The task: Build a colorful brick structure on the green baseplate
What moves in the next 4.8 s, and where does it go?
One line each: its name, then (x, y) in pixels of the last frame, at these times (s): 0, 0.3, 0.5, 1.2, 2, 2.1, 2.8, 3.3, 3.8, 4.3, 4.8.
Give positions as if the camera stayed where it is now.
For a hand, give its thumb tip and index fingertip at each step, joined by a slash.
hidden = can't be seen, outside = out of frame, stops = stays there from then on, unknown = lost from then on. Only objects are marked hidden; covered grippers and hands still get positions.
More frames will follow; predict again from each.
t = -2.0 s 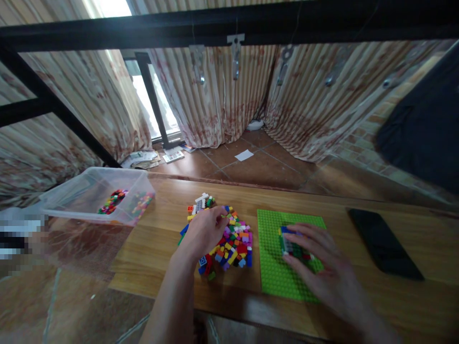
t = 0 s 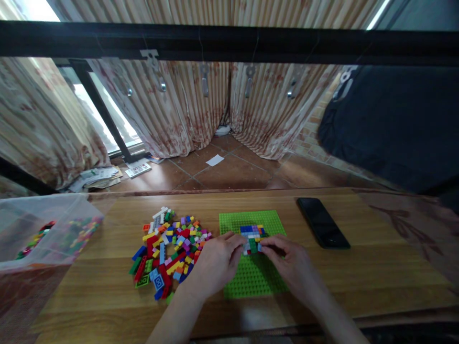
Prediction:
long blue brick: (210, 269) (210, 269) (210, 269) (210, 269) (210, 269) (210, 269) (210, 272) (231, 260) (253, 248) (275, 236) (267, 247)
left hand: (241, 247)/(251, 247) (244, 252)/(252, 251) (244, 252)/(252, 251) (245, 252)/(253, 254) (179, 210)/(182, 208) (177, 210)/(181, 208) (179, 213)/(182, 210) (183, 213)/(185, 210) (195, 220)/(199, 217) (208, 224)/(212, 223) (211, 226)/(216, 228)
right hand: (263, 246)/(258, 248) (261, 242)/(259, 244) (260, 239)/(262, 239) (258, 241)/(263, 233) (260, 243)/(258, 242) (247, 255)/(243, 254) (210, 282)/(209, 269) (215, 276)/(207, 274) (247, 249)/(240, 244) (278, 236)/(274, 233) (273, 247)/(270, 234)

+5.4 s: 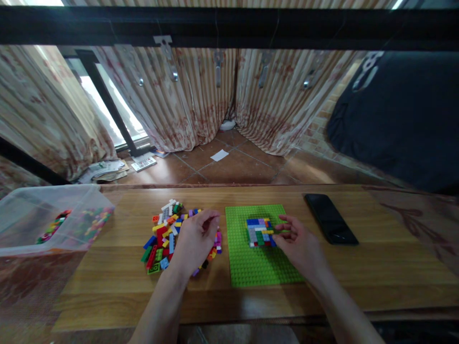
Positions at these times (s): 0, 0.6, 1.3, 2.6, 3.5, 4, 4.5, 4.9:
magenta brick: hidden hidden hidden hidden (216, 253) (215, 248) (280, 228) (273, 235)
left hand: (219, 219)/(225, 220) (219, 222)/(224, 220) (208, 217)/(214, 217) (198, 213)/(203, 211) (192, 213)/(199, 214) (193, 214)/(201, 214) (202, 216)/(207, 216) (246, 236)/(252, 235)
right hand: (274, 235)/(277, 219) (268, 233)/(272, 224) (284, 218)/(283, 218) (208, 255)/(202, 249) (222, 251)/(216, 251) (217, 251)/(213, 251) (281, 231)/(280, 231) (277, 237)/(273, 240)

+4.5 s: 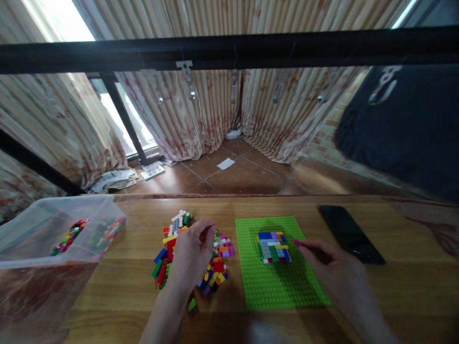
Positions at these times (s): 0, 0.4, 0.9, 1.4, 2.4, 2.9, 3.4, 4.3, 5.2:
magenta brick: (298, 243) (289, 250) (290, 252) stops
small yellow brick: hidden hidden hidden hidden hidden (222, 278) (222, 274) (223, 268) (267, 253)
left hand: (215, 228)/(220, 228) (261, 251)/(267, 250) (266, 256)/(273, 253) (267, 257)/(274, 255) (211, 220)/(215, 215) (209, 221)/(213, 217) (212, 221)/(214, 217) (218, 224)/(220, 220) (272, 255)/(268, 257)
right hand: (298, 246)/(296, 246) (293, 253)/(290, 256) (289, 250)/(287, 254) (287, 252)/(289, 254) (240, 284)/(232, 285) (227, 284)/(220, 277) (223, 281)/(221, 278) (229, 272)/(221, 273) (273, 260)/(265, 256)

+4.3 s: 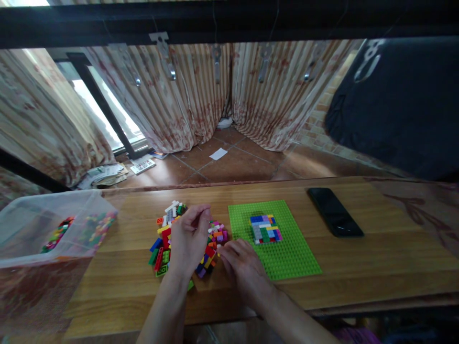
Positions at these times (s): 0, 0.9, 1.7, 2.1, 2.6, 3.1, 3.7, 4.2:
small yellow brick: (218, 252) (258, 235) (258, 240) stops
left hand: (210, 212)/(212, 208) (263, 236)/(259, 239) (259, 241)/(259, 249) (259, 239)/(260, 247) (257, 236)/(259, 246) (222, 209)/(223, 217) (192, 204)/(195, 210) (187, 205)/(190, 211)
right hand: (223, 255)/(216, 257) (263, 241)/(256, 238) (264, 239)/(259, 240) (264, 237)/(261, 240) (273, 233)/(267, 231) (284, 229)/(278, 225) (235, 267)/(226, 265) (227, 263)/(222, 262)

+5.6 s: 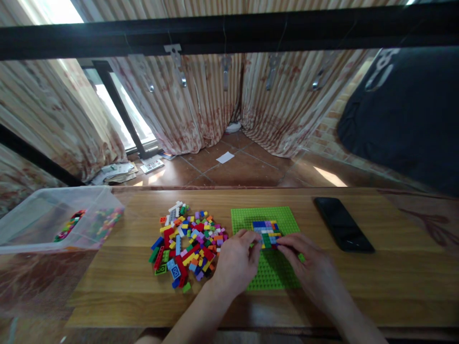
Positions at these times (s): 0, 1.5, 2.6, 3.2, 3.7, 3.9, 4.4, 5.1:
small yellow brick: hidden hidden hidden hidden (201, 268) (210, 253) (273, 234) (282, 242)
left hand: (258, 245)/(264, 244) (257, 246)/(263, 244) (200, 211)/(203, 208) (180, 209)/(184, 206) (183, 209)/(187, 208) (195, 213)/(197, 210) (239, 227)/(242, 228) (250, 236)/(255, 234)
right hand: (281, 246)/(276, 245) (274, 240)/(277, 228) (264, 250)/(260, 243) (213, 270)/(206, 261) (203, 268)/(199, 266) (213, 258)/(209, 257) (274, 235)/(274, 234) (285, 243)/(278, 240)

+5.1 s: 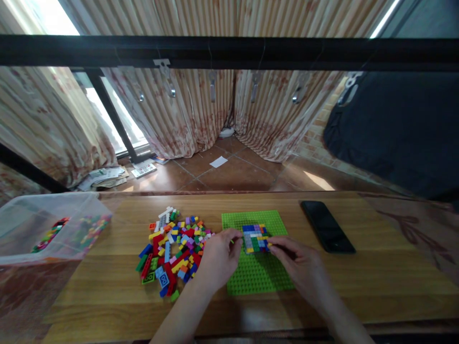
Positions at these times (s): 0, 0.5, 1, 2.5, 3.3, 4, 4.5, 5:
left hand: (240, 241)/(245, 239) (242, 245)/(249, 246) (242, 245)/(248, 248) (247, 248)/(246, 225) (245, 248)/(249, 229) (230, 241)/(235, 225) (227, 233)/(231, 223) (163, 222)/(167, 218)
right hand: (272, 247)/(266, 244) (269, 250)/(265, 250) (266, 249)/(262, 251) (265, 242)/(265, 230) (268, 235)/(265, 228) (276, 233)/(270, 225) (238, 252)/(244, 225) (239, 253)/(245, 226)

